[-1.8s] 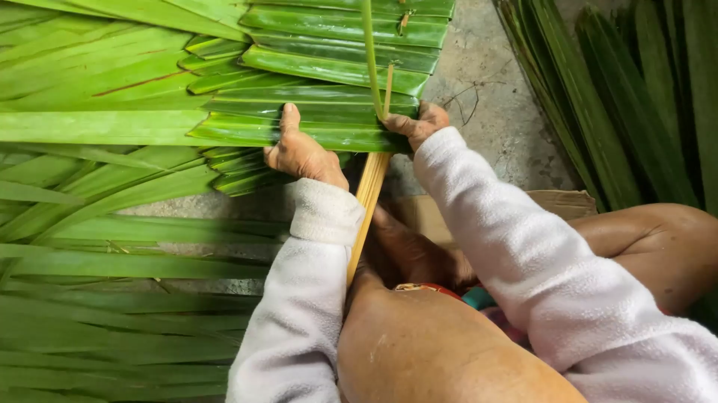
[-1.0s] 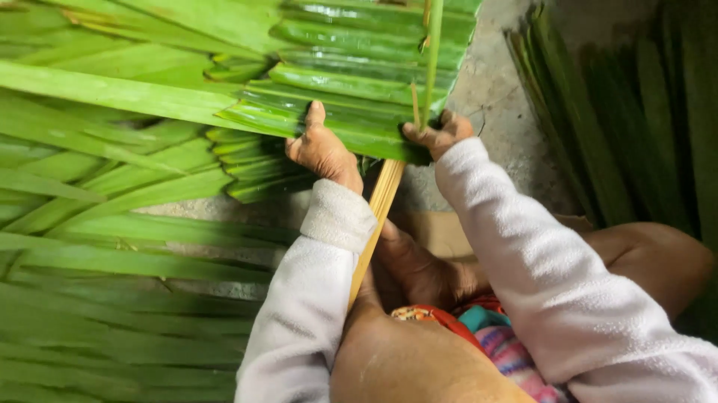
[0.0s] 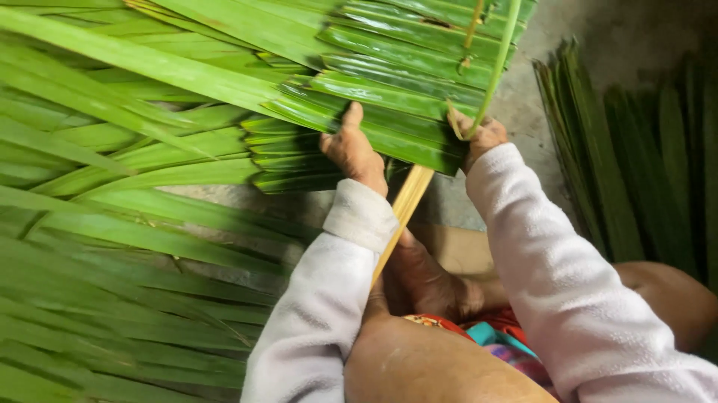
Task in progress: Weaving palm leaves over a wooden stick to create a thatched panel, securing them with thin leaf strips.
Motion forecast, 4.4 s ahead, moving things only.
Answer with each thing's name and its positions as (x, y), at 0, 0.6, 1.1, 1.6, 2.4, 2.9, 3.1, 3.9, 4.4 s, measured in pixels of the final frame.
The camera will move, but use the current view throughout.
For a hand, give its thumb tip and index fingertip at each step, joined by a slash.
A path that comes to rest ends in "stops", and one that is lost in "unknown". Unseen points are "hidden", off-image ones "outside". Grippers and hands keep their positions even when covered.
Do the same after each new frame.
thin green leaf strip: (503, 56) (524, 51) (520, 46) (521, 45) (504, 55) (514, 58) (526, 61) (520, 70) (527, 69)
left hand: (353, 110)/(335, 118) (360, 110)/(341, 117) (358, 119)/(337, 125) (357, 111)/(331, 110) (350, 100)/(325, 106) (345, 104)/(323, 111) (344, 104)/(322, 109) (341, 100)/(336, 114) (341, 101)/(326, 97)
right hand: (450, 112)/(461, 113) (445, 118)/(459, 118) (451, 122)/(457, 122) (448, 119)/(460, 118) (437, 119)/(466, 109) (373, 160)/(372, 122) (373, 160)/(373, 111) (370, 150)/(392, 93) (372, 151)/(391, 91)

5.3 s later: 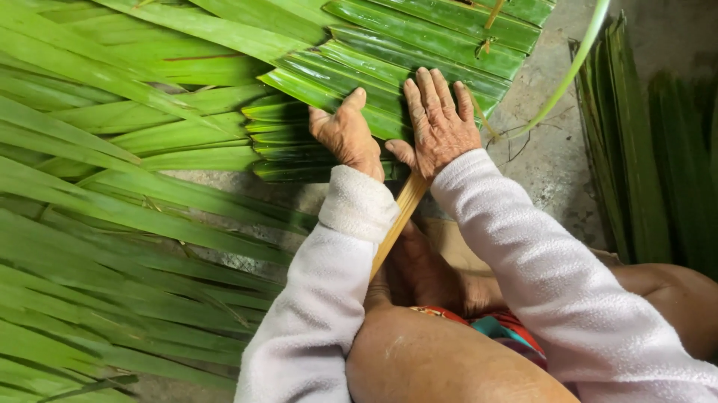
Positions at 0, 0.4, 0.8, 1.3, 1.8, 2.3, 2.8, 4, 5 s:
thin green leaf strip: (580, 58) (558, 63) (551, 60) (530, 65) (507, 59) (502, 54) (477, 54) (474, 62) (492, 68)
left hand: (358, 95)/(332, 78) (353, 91)/(332, 85) (354, 85)/(336, 85) (351, 74)/(344, 95) (349, 74)/(338, 91) (357, 73)/(346, 86) (413, 94)/(378, 103) (431, 109)/(433, 110) (427, 106)/(425, 109)
right hand: (390, 146)/(411, 80) (388, 145)/(408, 82) (391, 142)/(409, 82) (392, 139)/(406, 83) (480, 95)/(467, 103) (458, 95)/(469, 94) (458, 95)/(478, 99) (467, 129)/(482, 87) (464, 124)/(471, 120)

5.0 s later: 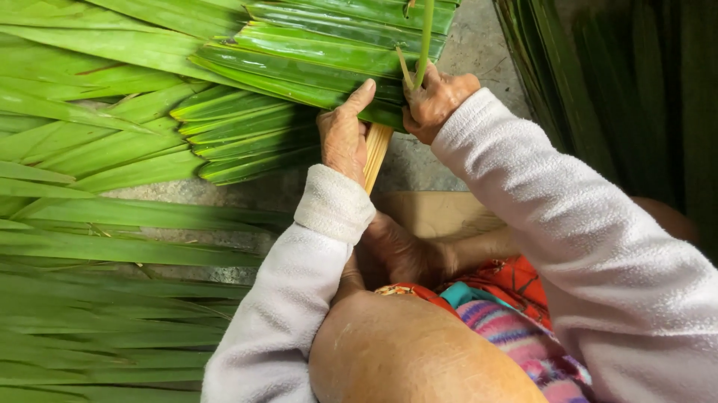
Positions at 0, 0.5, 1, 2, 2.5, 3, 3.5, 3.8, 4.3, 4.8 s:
palm leaf panel on wooden stick: (342, 50) (341, 50) (344, 55) (351, 49) (353, 51) (347, 50) (354, 39) (358, 31) (366, 28) (364, 29)
thin green leaf strip: (426, 39) (441, 39) (434, 37) (476, 36) (472, 31) (476, 33) (468, 29) (456, 17) (459, 18) (414, 11)
left hand: (367, 86)/(369, 91) (366, 87)/(360, 82) (364, 89)/(360, 95) (365, 102)/(355, 112) (355, 80)/(362, 81) (354, 88)/(353, 85) (356, 84)/(367, 81) (373, 76)/(357, 73) (379, 76)/(364, 77) (377, 50)/(362, 69)
right hand: (412, 101)/(418, 95) (406, 99)/(406, 75) (407, 113)/(421, 75) (413, 86)/(433, 68) (413, 95)/(420, 61) (406, 88)/(420, 75) (408, 83)/(416, 70) (403, 86)/(445, 67) (407, 77)/(428, 69) (406, 81)/(413, 79)

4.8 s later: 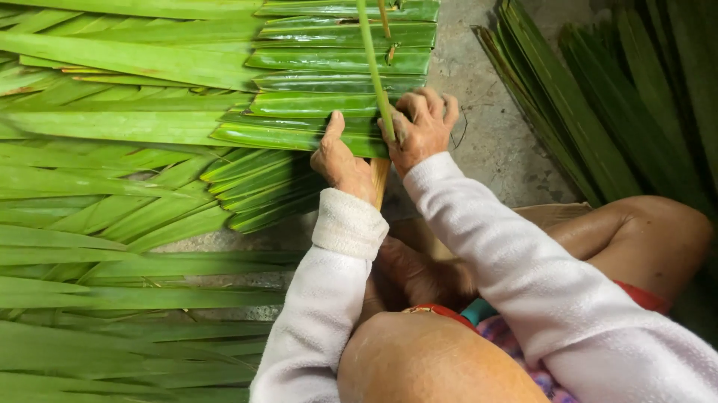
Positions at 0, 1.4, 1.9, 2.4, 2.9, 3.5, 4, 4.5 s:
thin green leaf strip: (371, 56) (397, 61) (414, 61) (414, 57) (417, 59) (386, 63) (370, 50) (380, 53)
left hand: (341, 97)/(336, 112) (325, 115)/(324, 122) (332, 115)/(320, 114) (336, 106)/(324, 110) (332, 111)/(328, 105) (331, 106)/(317, 121) (338, 105)/(328, 108) (325, 114)/(316, 116)
right hand: (378, 115)/(384, 112) (354, 142)/(347, 101) (356, 142)/(346, 99) (358, 138)/(349, 94) (358, 143)/(349, 97) (350, 145)/(341, 101) (352, 148)/(340, 106) (425, 78)/(418, 57)

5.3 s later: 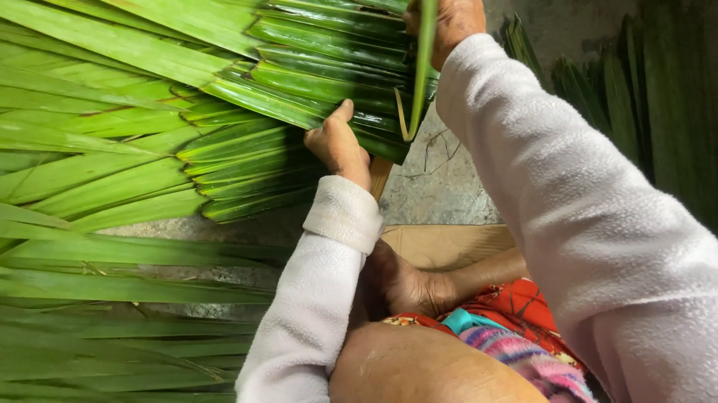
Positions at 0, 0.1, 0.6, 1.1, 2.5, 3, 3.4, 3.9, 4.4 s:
palm leaf panel on wooden stick: (337, 69) (338, 71) (336, 71) (336, 70) (353, 67) (352, 63) (365, 54) (372, 45) (368, 46)
thin green leaf strip: (425, 45) (441, 52) (545, 61) (467, 63) (421, 68) (365, 152) (334, 148) (200, 1) outside
left hand: (344, 106)/(336, 100) (344, 105)/(338, 101) (337, 98)/(331, 92) (339, 95)/(335, 98) (347, 94)/(346, 96) (357, 86)/(331, 105) (361, 90)/(343, 109) (363, 76)/(356, 81) (354, 80)/(350, 77)
right hand: (408, 16)/(414, 11) (424, 13)/(418, 23) (420, 78)/(425, 81) (401, 81)/(398, 78) (406, 87)/(399, 84) (397, 106)/(396, 102) (394, 96)/(402, 96) (410, 114)/(417, 100) (426, 164)/(427, 138)

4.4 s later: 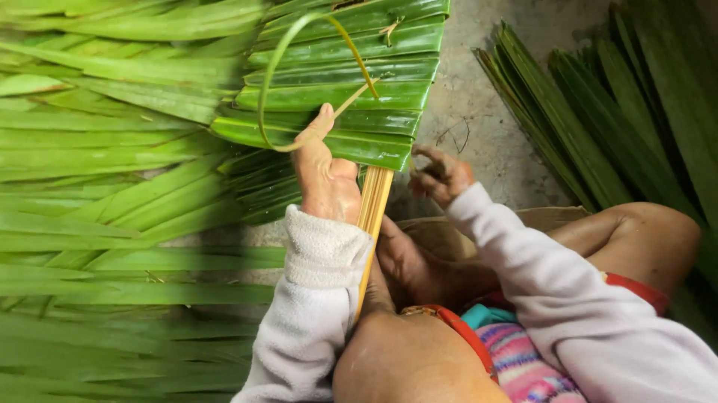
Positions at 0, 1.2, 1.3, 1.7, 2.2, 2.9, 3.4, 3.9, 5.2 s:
palm leaf panel on wooden stick: (337, 81) (330, 85) (330, 86) (329, 89) (326, 95) (325, 104) (328, 100) (332, 98) (322, 109)
thin green leaf strip: (280, 47) (289, 59) (291, 60) (294, 69) (298, 87) (297, 96) (299, 92) (309, 86) (383, 144)
left hand: (328, 114)/(326, 110) (324, 118)/(321, 109) (325, 117)/(319, 110) (321, 122)/(317, 116) (347, 121)/(328, 115) (350, 125)/(329, 124) (349, 125)/(333, 125) (350, 127)/(324, 120) (349, 145)/(330, 144)
right hand: (413, 176)/(411, 151) (383, 145)/(382, 147) (382, 147)/(380, 148) (385, 142)/(384, 142) (386, 141)/(383, 141) (384, 138)/(381, 135) (383, 137)/(379, 132) (385, 138)/(380, 133) (380, 150)/(382, 149)

